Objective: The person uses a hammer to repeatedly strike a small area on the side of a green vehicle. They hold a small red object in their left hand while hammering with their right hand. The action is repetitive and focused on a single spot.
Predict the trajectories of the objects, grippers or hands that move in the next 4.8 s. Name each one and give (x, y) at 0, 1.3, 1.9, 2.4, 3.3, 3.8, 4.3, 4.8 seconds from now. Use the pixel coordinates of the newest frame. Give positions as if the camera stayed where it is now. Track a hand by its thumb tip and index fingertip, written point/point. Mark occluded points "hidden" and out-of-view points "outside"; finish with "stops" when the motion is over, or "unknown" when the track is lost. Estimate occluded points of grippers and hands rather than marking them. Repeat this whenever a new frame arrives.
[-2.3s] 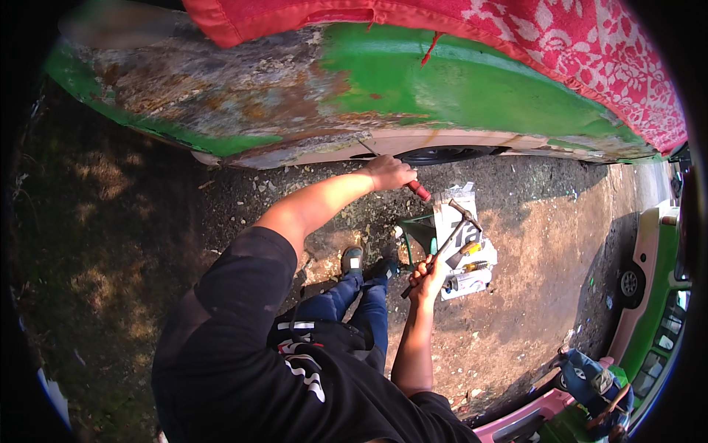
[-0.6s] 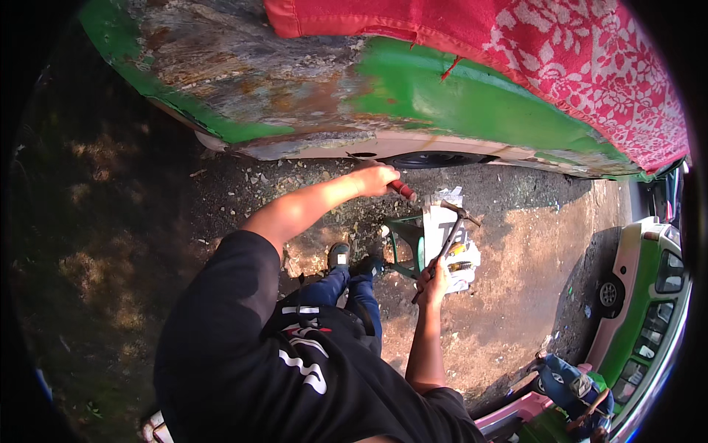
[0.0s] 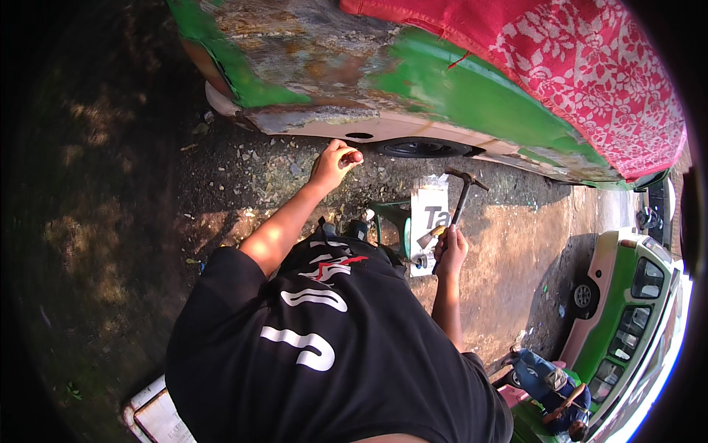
metal-handled hammer: (459, 206) (442, 182) (404, 176) (383, 191) (387, 189) (385, 167) (395, 154) (383, 154)
red-handled screwdriver: (350, 158) (348, 156) (352, 153) (352, 153) (352, 140) (353, 135) (358, 134) (347, 128)
left hand: (360, 163)/(355, 155) (350, 157)/(356, 151) (355, 143)/(362, 142) (355, 146)/(361, 145) (355, 146)/(362, 134) (354, 135)/(361, 131) stops
right hand: (455, 225)/(446, 236) (446, 199)/(443, 213) (412, 195)/(416, 197) (397, 204)/(408, 201) (395, 198)/(406, 198) (398, 185)/(408, 187) (406, 172)/(415, 181) (399, 172)/(408, 180)

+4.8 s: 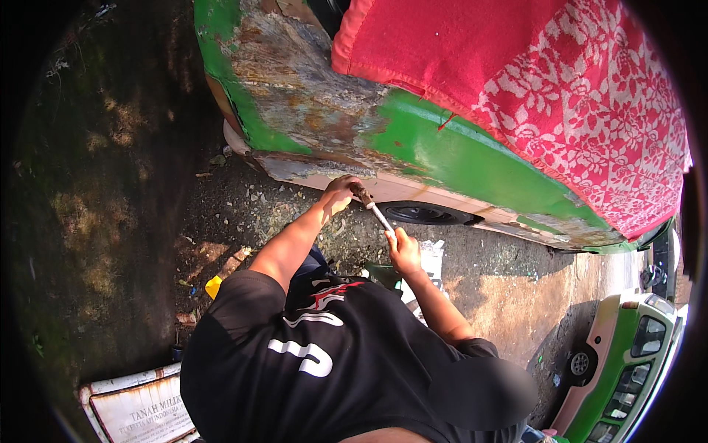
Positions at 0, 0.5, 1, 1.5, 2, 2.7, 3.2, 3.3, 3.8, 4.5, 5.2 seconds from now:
metal-handled hammer: (379, 215) (389, 219) (398, 214) (408, 218) (409, 212) (421, 214) (413, 222) (412, 224) (395, 236) (375, 241) (374, 238)
red-handled screwdriver: (352, 186) (361, 185) (361, 185) (369, 185) (364, 182) (331, 200) (344, 204) (344, 204) (346, 207) (349, 203) (345, 209)
left hand: (358, 191)/(363, 189) (361, 184)/(365, 186) (361, 184)/(365, 186) (364, 185)/(368, 185) (366, 181)/(368, 185) (339, 198)/(343, 194) (346, 207)/(355, 198) (349, 205)/(355, 198) (353, 207)/(356, 200) (354, 205)/(359, 199) (350, 214)/(355, 207)
right hand: (392, 234)/(400, 244) (398, 236)/(403, 247) (403, 230)/(407, 244) (400, 230)/(406, 243) (405, 226)/(410, 238) (422, 235)/(421, 249) (415, 244)/(414, 258) (414, 244)/(413, 260) (400, 255)/(406, 266) (385, 259)/(394, 264) (384, 255)/(394, 263)

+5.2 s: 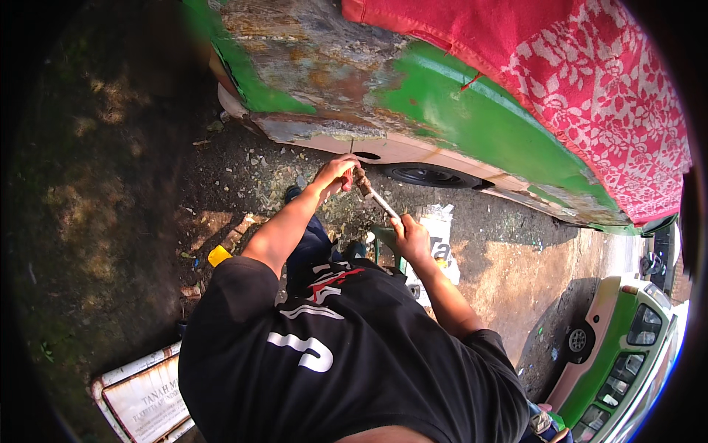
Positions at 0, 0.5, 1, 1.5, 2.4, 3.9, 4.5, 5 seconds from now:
metal-handled hammer: (381, 202) (386, 208) (384, 209) (387, 206) (405, 205) (357, 202) (363, 206) (365, 188)
red-handled screwdriver: (347, 171) (349, 169) (352, 165) (357, 159) (349, 172) (335, 161) (336, 158) (339, 149)
left hand: (353, 175)/(358, 167) (357, 168)/(360, 166) (356, 170)/(363, 158) (358, 161)/(364, 153) (355, 172)/(360, 167) (339, 162)/(342, 148) (339, 158)/(343, 147) (343, 148)/(345, 141)
right hand: (392, 220)/(403, 228) (396, 226)/(404, 235) (395, 228)/(401, 232) (392, 221)/(402, 231) (412, 225)/(410, 233) (371, 218)/(382, 220) (376, 217)/(385, 219) (379, 207)/(387, 206)

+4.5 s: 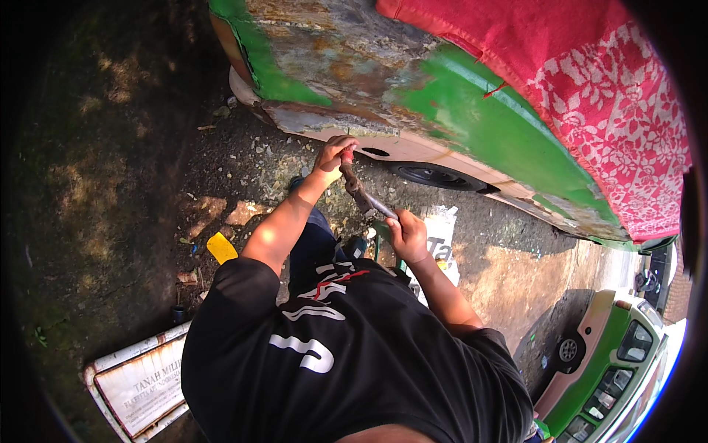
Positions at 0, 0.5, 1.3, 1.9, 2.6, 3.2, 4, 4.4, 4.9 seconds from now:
metal-handled hammer: (373, 203) (376, 185) (393, 193) (392, 193) (389, 193) (374, 199) (378, 190) (370, 208) (374, 192)
red-handled screwdriver: (347, 152) (351, 143) (334, 162) (342, 159) (344, 155) (343, 150) (339, 155) stops
right hand: (385, 215)/(394, 217) (389, 205)/(397, 205) (401, 213)/(410, 222) (401, 215)/(408, 225) (398, 215)/(406, 223) (385, 211)/(390, 209) (393, 212)/(397, 212) stops

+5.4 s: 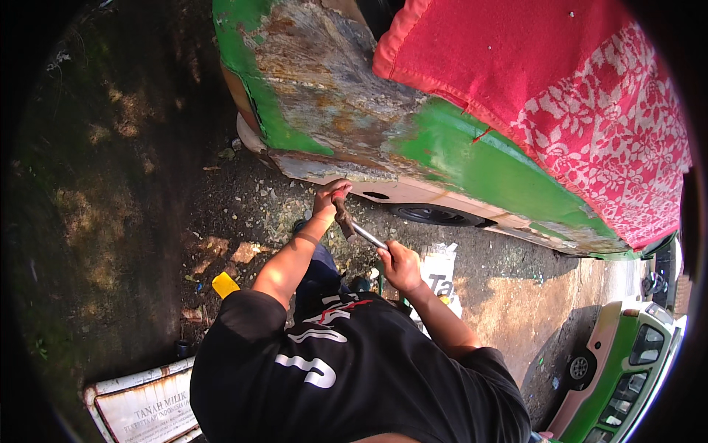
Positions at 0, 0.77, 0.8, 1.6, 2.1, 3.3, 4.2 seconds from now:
metal-handled hammer: (365, 234) (381, 222) (384, 222) (401, 226) (393, 225) (360, 226) (377, 235)
left hand: (350, 189)/(349, 183) (348, 191)/(346, 186) (350, 191)/(349, 186) (340, 201)/(343, 194) (341, 197)/(345, 190) (344, 187)/(345, 182) (341, 195)/(347, 186)
right hand: (379, 248)/(387, 250) (392, 242)/(398, 247) (395, 243)/(400, 247) (409, 245)/(410, 251) (403, 246)/(405, 254) (374, 246)/(386, 251) (388, 255)/(392, 255)

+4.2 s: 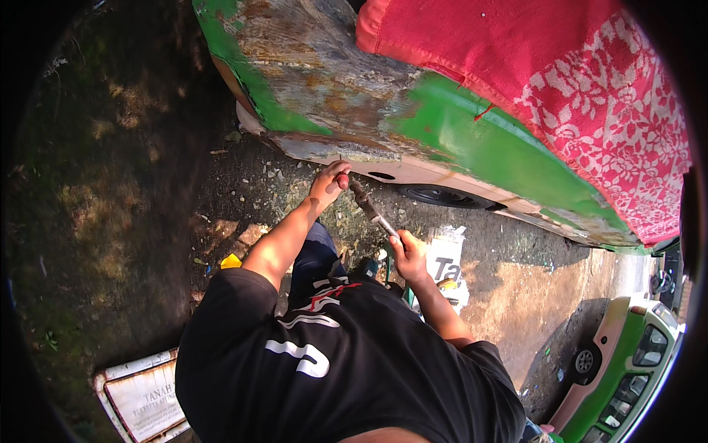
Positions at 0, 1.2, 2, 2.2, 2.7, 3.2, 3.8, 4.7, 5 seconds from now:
metal-handled hammer: (377, 217) (390, 206) (427, 240) (423, 232) (422, 216) (418, 217) (429, 226) (382, 233) (385, 231)
red-handled screwdriver: (342, 177) (345, 167) (339, 198) (336, 197) (330, 191) (347, 185) (366, 186) stops
left hand: (344, 175)/(349, 166) (347, 165)/(351, 161) (352, 193)/(353, 187) (349, 192)/(350, 186) (343, 185)/(345, 180) (357, 184)/(362, 177) (374, 183)/(378, 177) (372, 187)/(379, 177) (372, 189)/(381, 179)
right hand: (389, 237)/(393, 238) (395, 225)/(394, 233) (428, 256)/(428, 267) (426, 251)/(427, 264) (421, 236)/(417, 245) (416, 236)/(411, 244) (431, 246)/(429, 257) (397, 248)/(405, 250) (397, 248)/(404, 251)

